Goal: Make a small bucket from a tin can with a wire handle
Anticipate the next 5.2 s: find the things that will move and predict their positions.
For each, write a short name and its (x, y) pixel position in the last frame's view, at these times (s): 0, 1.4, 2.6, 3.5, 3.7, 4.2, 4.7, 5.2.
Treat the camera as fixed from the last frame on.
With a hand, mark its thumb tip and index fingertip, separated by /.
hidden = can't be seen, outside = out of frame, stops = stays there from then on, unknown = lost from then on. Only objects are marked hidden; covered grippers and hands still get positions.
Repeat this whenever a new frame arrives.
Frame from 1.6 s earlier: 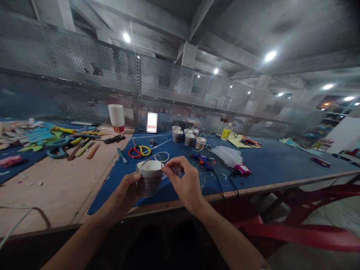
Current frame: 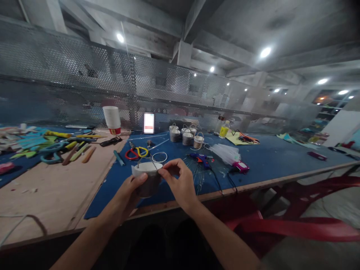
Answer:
small wrapped bucket with wire handle and lace trim: (147, 180) (149, 180) (151, 181) (152, 181) (153, 182) (155, 180) (150, 177) (147, 175)
left hand: (149, 172)/(158, 167) (147, 173)/(159, 169) (155, 179)/(158, 167) (153, 180)/(161, 169) (154, 179)/(162, 169) (153, 174)/(162, 173) (143, 171)/(154, 169) (138, 171)/(149, 167)
right hand: (161, 170)/(165, 169) (163, 172)/(168, 166) (164, 176)/(168, 172) (167, 182)/(171, 174) (170, 183)/(171, 178) (166, 193)/(165, 189) (202, 160)/(204, 161) (201, 160)/(206, 164)

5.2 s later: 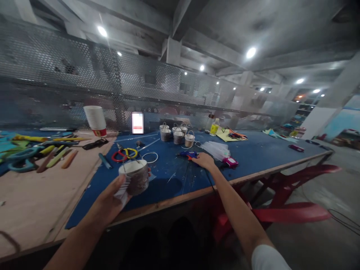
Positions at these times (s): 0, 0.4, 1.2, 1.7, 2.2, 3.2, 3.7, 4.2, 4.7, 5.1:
small wrapped bucket with wire handle and lace trim: (135, 177) (137, 178) (143, 177) (143, 177) (144, 177) (143, 178) (142, 178) (141, 178) (141, 180) (142, 181)
blue hot glue gun: (190, 155) (198, 149) (175, 177) (172, 179) (173, 179) (180, 179) (183, 177) (184, 175) stops
left hand: (125, 174)/(138, 168) (131, 178)/(141, 167) (143, 182)/(143, 169) (144, 183)/(143, 170) (145, 183)/(142, 171) (146, 183)/(144, 170) (145, 184)/(142, 171) (142, 186)/(140, 170) (141, 191)/(141, 172) (142, 193)/(143, 173)
right hand: (192, 159)/(197, 162) (200, 156)/(200, 156) (173, 188)/(174, 195) (171, 190)/(169, 188) (172, 190)/(172, 191) (176, 189)/(178, 191) (179, 188)/(179, 189) (180, 185)/(183, 189) (180, 184)/(183, 187) (179, 182)/(182, 185)

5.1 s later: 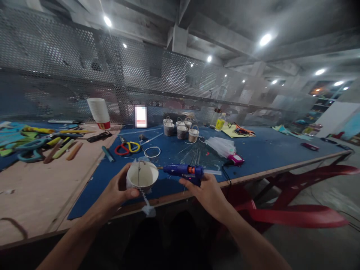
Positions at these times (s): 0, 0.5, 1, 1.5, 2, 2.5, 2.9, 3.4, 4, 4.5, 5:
small wrapped bucket with wire handle and lace trim: (142, 177) (144, 179) (144, 179) (142, 171) (142, 165) (145, 165) (146, 167) (148, 168) stops
blue hot glue gun: (184, 173) (183, 171) (184, 170) (190, 166) (189, 147) (193, 152) stops
left hand: (141, 190)/(143, 168) (141, 193)/(146, 168) (142, 193)/(147, 165) (143, 175)/(144, 161) (146, 164)/(144, 156) (149, 162)/(144, 158) (152, 165)/(143, 161) (154, 167)/(144, 162) (150, 166)/(146, 158) (150, 166)/(150, 159) (150, 166)/(152, 158)
right hand: (180, 180)/(183, 182) (179, 179)/(182, 181) (180, 177)/(183, 180) (185, 174)/(191, 185) (188, 151)/(193, 156) (181, 152)/(180, 153) (158, 167)/(162, 167) (157, 170)/(161, 170) (164, 165)/(165, 170) stops

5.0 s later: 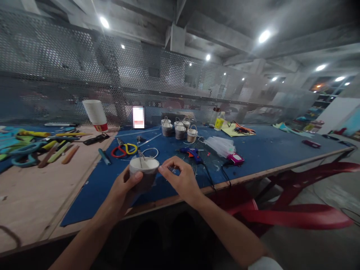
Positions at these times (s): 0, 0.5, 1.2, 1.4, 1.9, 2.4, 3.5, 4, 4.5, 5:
blue hot glue gun: (191, 153) (191, 153) (191, 153) (191, 153) (191, 153) (191, 153) (191, 153) (191, 153) (190, 153) (196, 148)
left hand: (145, 170)/(148, 161) (141, 171)/(149, 163) (143, 168)/(146, 163) (148, 170)/(146, 163) (145, 171)/(149, 163) (149, 173)/(148, 164) (148, 173)/(146, 161) (149, 175)/(147, 162) (147, 175)/(144, 161) (149, 178)/(142, 161)
right hand: (161, 168)/(163, 172) (159, 168)/(164, 172) (159, 166)/(165, 171) (157, 168)/(164, 173) (159, 168)/(166, 174) (158, 169)/(163, 175) (167, 171)/(166, 171) (166, 179)/(165, 178) (195, 157)/(200, 156) (199, 153)/(201, 158)

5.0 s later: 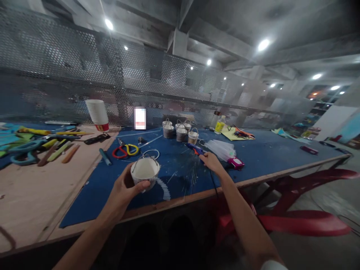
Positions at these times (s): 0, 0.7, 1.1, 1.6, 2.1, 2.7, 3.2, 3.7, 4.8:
blue hot glue gun: (197, 151) (191, 169) (189, 183) (188, 187) (188, 188) (190, 188) (190, 183) (189, 177) (187, 172)
right hand: (200, 156)/(202, 161) (188, 178)/(184, 180) (182, 194)/(187, 205) (182, 196)/(181, 201) (182, 199)/(181, 198) (184, 197)/(183, 197) (185, 192)/(183, 194) (185, 184)/(183, 185) (183, 180)/(183, 184)

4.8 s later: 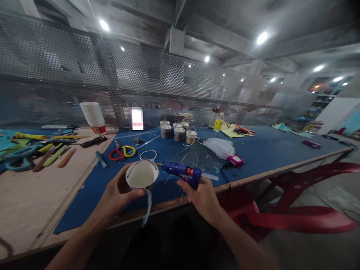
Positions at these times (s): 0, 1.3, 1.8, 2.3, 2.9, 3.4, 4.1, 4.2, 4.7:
small wrapped bucket with wire handle and lace trim: (142, 176) (141, 172) (141, 171) (139, 174) (134, 174) (131, 172) (126, 169) (124, 169) (131, 173)
blue hot glue gun: (182, 173) (185, 185) (180, 190) (184, 182) (186, 153) (183, 152) (184, 155) stops
left hand: (148, 186)/(141, 165) (148, 181)/(140, 164) (148, 179)/(140, 162) (143, 180)/(140, 163) (133, 174)/(138, 162) unknown
right hand: (179, 181)/(179, 185) (180, 195)/(179, 198) (177, 199)/(178, 201) (180, 190)/(181, 198) (187, 156)/(188, 160) (187, 153)/(192, 154) (141, 176)/(145, 171) (145, 174)/(144, 173) (157, 169)/(152, 172)

